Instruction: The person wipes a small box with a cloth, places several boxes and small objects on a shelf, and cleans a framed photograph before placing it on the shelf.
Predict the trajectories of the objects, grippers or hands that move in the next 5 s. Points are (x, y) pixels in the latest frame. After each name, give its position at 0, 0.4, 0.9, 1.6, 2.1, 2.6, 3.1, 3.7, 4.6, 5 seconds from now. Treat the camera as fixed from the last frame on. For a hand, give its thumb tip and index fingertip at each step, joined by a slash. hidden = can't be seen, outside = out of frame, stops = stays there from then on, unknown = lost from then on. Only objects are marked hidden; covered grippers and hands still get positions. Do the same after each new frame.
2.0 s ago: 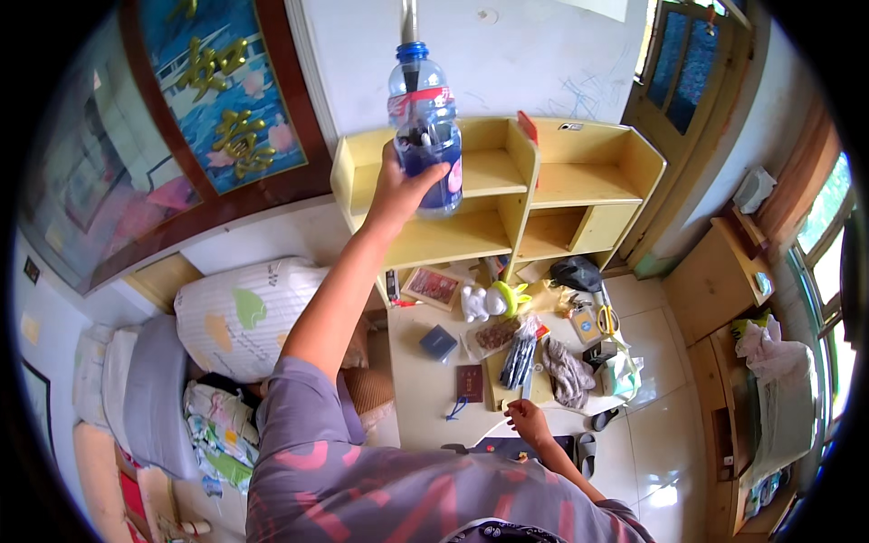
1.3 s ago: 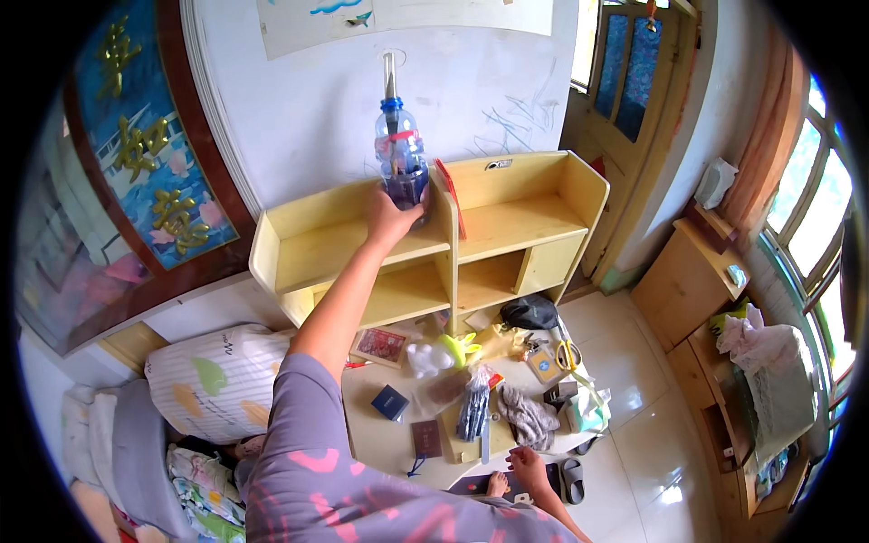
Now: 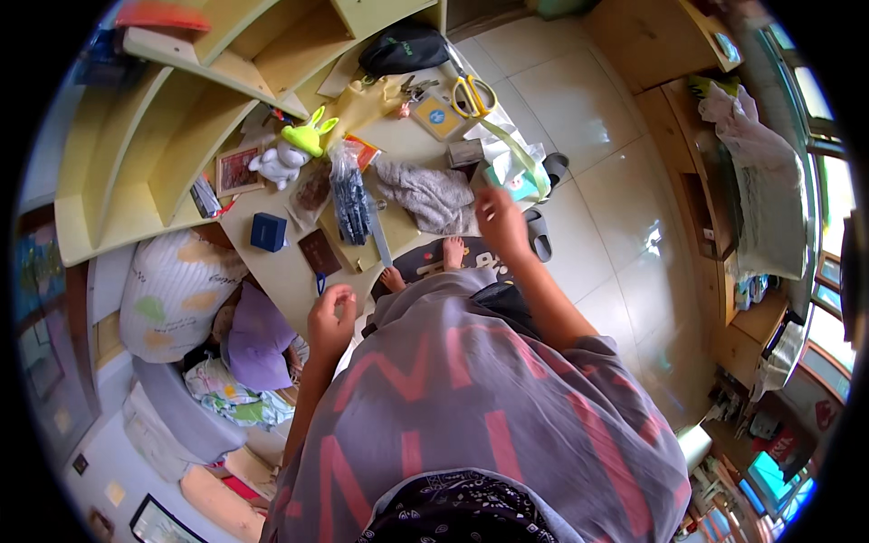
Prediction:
small black printed box: (463, 153) (464, 147) (352, 249) (342, 243) (347, 253) (335, 238) (281, 230) (285, 266) (235, 288) (227, 279)
gray cloth: (426, 195) (426, 195) (410, 192) (335, 220) (360, 239) (408, 214) (344, 261) (308, 253) (306, 310) (296, 313)
left hand: (352, 298)/(348, 291) (375, 293)/(360, 274) (363, 268)/(339, 253) (351, 254)/(332, 224) (361, 261)/(341, 228) (342, 256)/(318, 226) (242, 218)/(247, 196) (227, 249)/(259, 216) (171, 284)/(194, 232) (157, 279)/(191, 227)
right hand: (479, 205)/(481, 198) (470, 160)/(467, 136) (420, 201)/(418, 181) (327, 241)/(328, 216) (350, 251)/(343, 229) (405, 182)/(404, 171) (326, 257)/(332, 234) (282, 249)/(270, 230) (238, 289)/(223, 262) (250, 304)/(244, 275)

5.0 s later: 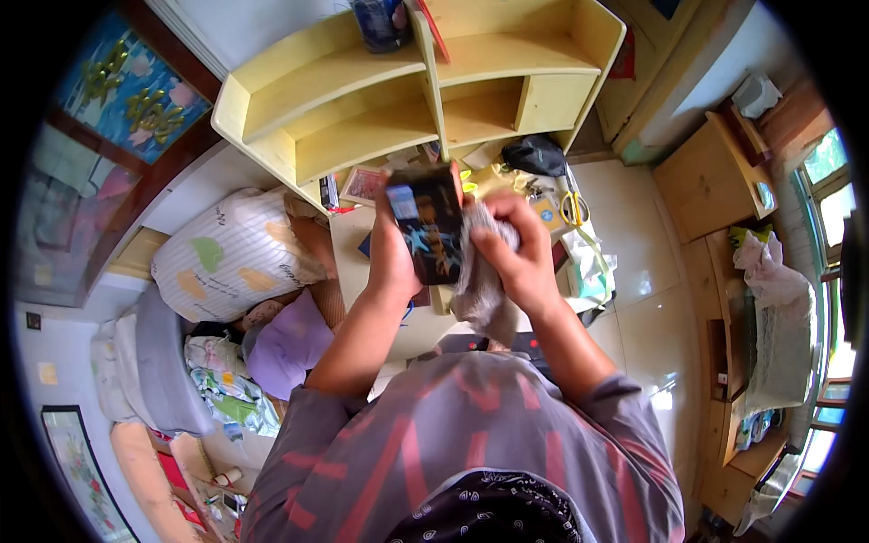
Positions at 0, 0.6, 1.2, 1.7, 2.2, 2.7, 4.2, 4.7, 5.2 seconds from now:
small black printed box: (429, 224) (403, 230) (430, 228) (412, 239) (395, 237) (416, 263) (442, 214) (332, 53) (350, 40)
gray cloth: (483, 269) (450, 267) (457, 270) (451, 279) (477, 288) (454, 263) (448, 284) (539, 328) (554, 329)
left hand: (377, 182)/(431, 172) (356, 189)/(394, 171) (388, 201)/(433, 189) (346, 196)/(409, 190) (322, 191)/(407, 184) (393, 215)/(415, 186) (455, 229)/(426, 203) (324, 55)/(318, 47) (341, 40)/(339, 39)
right hand: (473, 236)/(478, 218) (447, 263)/(454, 242) (452, 263)/(469, 248) (439, 291)/(447, 271) (463, 274)/(469, 259) (454, 239)/(467, 218) (459, 280)/(484, 228) (579, 267)/(563, 267) (617, 286)/(599, 285)

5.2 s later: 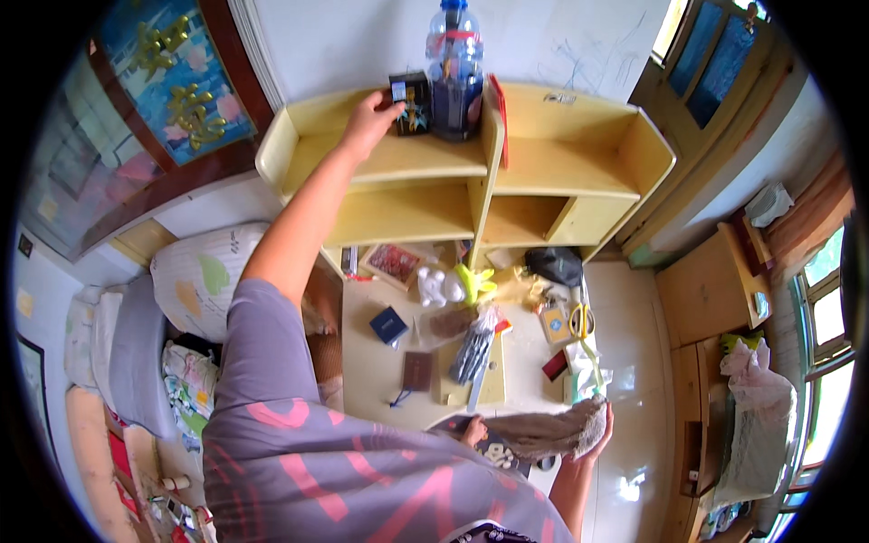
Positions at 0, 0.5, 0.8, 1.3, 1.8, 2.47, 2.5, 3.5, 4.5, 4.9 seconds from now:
gray cloth: (546, 433) (554, 401) (529, 374) (514, 364) stops
clear plastic bag of pens: (472, 348) (472, 348) (476, 336) (478, 326) (441, 343) (425, 348) (425, 350) (426, 363) (375, 295) (371, 304)
black pen: hidden hidden hidden hidden hidden hidden hidden (471, 330) (506, 56) (477, 69)
left hand: (403, 104)/(401, 101) (429, 346)/(426, 342) (481, 363)/(461, 345) (481, 356)/(479, 340) (455, 366)/(455, 352) (444, 365)/(448, 348) (444, 367)/(448, 347) (436, 376)/(432, 353) (404, 326)/(396, 315) (398, 338)/(392, 330)
right hand: (613, 404)/(597, 402) (591, 365)/(575, 365) (546, 359)/(557, 351) (513, 361)/(513, 352) (486, 356)/(485, 359) (459, 395)/(446, 397) (458, 398)/(445, 401) (469, 342)/(476, 312) (532, 36)/(525, 49) (483, 56)/(496, 57)

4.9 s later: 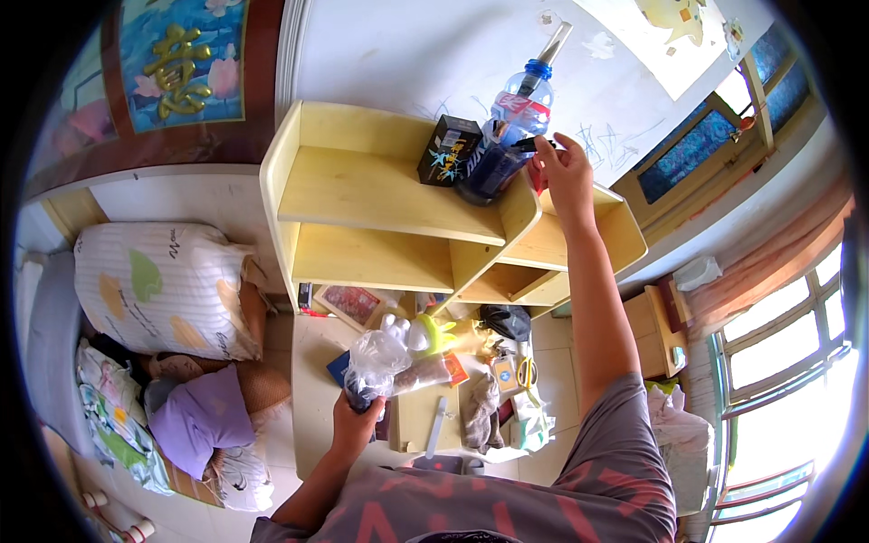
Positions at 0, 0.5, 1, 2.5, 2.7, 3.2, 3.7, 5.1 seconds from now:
clear plastic bag of pens: (372, 369) (376, 369) (382, 378) (438, 419) (444, 431) (448, 409) (461, 419) (458, 452)
left hand: (383, 398)/(372, 387) (388, 398)/(377, 386) (396, 405)/(393, 393) (453, 456)/(445, 438) (451, 478)/(450, 463) (443, 446)/(429, 421) (433, 459)/(426, 451) (310, 286)/(294, 279)
right hand: (545, 139)/(547, 140) (542, 145)/(548, 142) (440, 351)/(439, 328) (477, 395)/(465, 394) (470, 403)/(459, 400) (433, 421)/(436, 404) (452, 402)/(452, 404) (456, 444)/(459, 433)

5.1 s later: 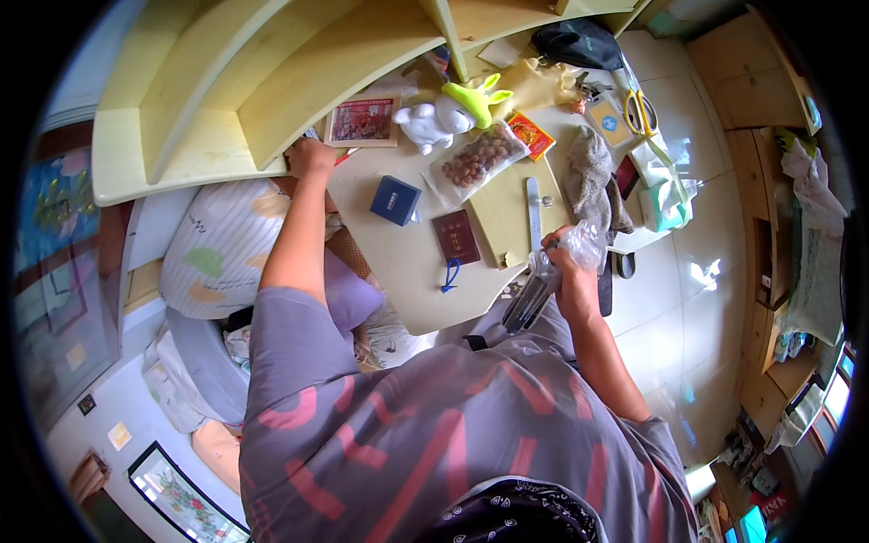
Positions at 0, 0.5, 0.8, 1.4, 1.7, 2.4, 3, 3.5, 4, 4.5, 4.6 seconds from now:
clear plastic bag of pens: (557, 269) (574, 263) (568, 255) (558, 277) (570, 269) (581, 293) (593, 264) (538, 232) (617, 261) (641, 265) (639, 272)
black, white and red pen box: (311, 137) (332, 145) (381, 193) (524, 327) (533, 342) (465, 356) (440, 406) (442, 359) (492, 412) (545, 414) (539, 411)
left hand: (317, 143)/(301, 149) (317, 158)/(322, 167) (352, 218)/(358, 223) (445, 287)/(465, 277) (491, 304)/(510, 278) (490, 262)/(485, 233) (483, 273)/(431, 230) (465, 276)/(436, 235) (500, 292)/(456, 229) (498, 285)/(452, 229) (488, 277)/(448, 230)
right hand: (551, 257)/(554, 239) (572, 243)/(570, 235) (544, 234)/(546, 236) (523, 230)/(509, 225) (534, 236)/(515, 216) (525, 318)/(521, 255) (533, 268)/(538, 237) (535, 251)/(540, 206) (570, 264)/(546, 249) (584, 263)/(567, 243) (585, 271)/(575, 253)

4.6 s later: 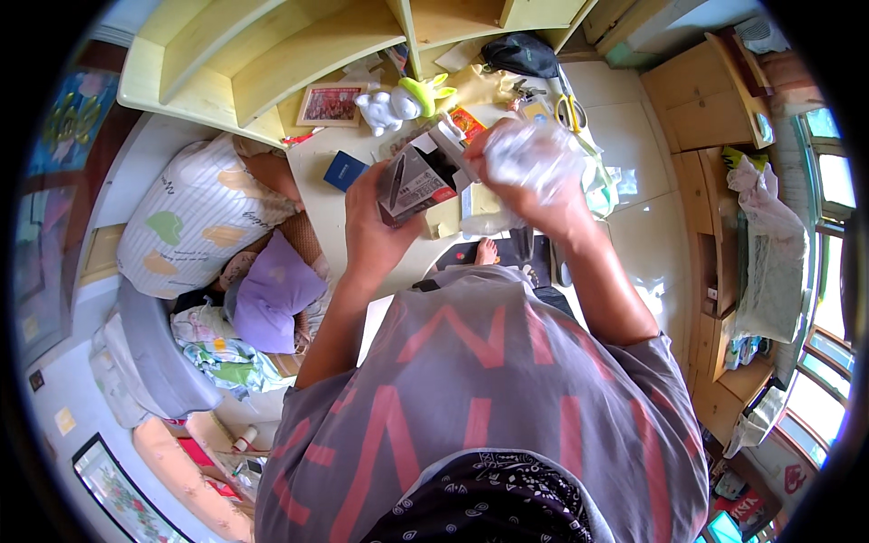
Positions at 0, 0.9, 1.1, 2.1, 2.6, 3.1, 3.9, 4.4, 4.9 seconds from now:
clear plastic bag of pens: (530, 170) (492, 178) (490, 177) (548, 173) (521, 184) (490, 192) (489, 188) (473, 199) (461, 229)
black, white and red pen box: (422, 175) (418, 200) (421, 198) (424, 193) (422, 197) (403, 197) (394, 189) (386, 199) (378, 212)
left hand: (415, 213)/(383, 165) (401, 235)/(386, 183) (404, 234)/(388, 181) (415, 232)/(385, 181) (413, 240)/(381, 189) (404, 238)/(365, 194) (404, 234)/(361, 193) (401, 249)/(366, 199) (388, 259)/(366, 203)
right hand: (484, 169)/(474, 155) (451, 175)/(451, 162) (452, 166)/(452, 154) (498, 151)/(496, 143) (474, 173)/(475, 163) (441, 183)/(445, 170) (433, 165)/(439, 151) (427, 167)/(426, 156) (437, 199)/(415, 179)

